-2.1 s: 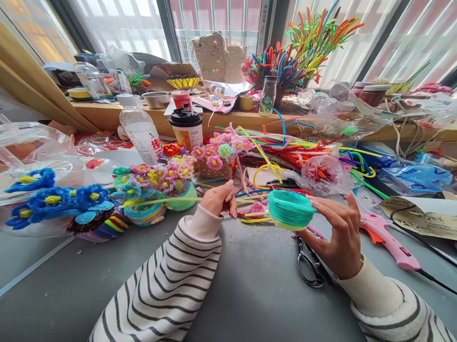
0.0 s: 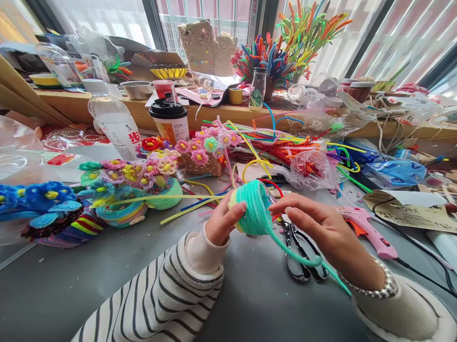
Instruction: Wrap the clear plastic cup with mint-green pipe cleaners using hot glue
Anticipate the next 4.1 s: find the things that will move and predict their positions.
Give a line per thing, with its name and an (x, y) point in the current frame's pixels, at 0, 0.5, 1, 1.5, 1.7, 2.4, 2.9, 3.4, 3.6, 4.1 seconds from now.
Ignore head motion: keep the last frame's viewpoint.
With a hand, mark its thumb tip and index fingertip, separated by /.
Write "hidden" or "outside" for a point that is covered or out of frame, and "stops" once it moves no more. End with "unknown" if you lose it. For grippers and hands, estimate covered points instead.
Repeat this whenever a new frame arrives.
cup wrapped in mint-green and yellow pipe cleaners: (251, 208) (242, 207) (240, 205) (242, 207) (242, 208) (241, 210) (243, 213) (243, 213) stops
left hand: (241, 201)/(249, 191) (230, 190)/(239, 188) unknown
right hand: (284, 213)/(272, 213) (254, 213)/(245, 220) (255, 213)/(251, 217) (255, 215)/(252, 218) (255, 217)/(253, 221) (255, 226)/(253, 229) (258, 228)/(255, 231) (258, 227)/(258, 232) (260, 227)/(261, 233) (262, 230)/(262, 235)

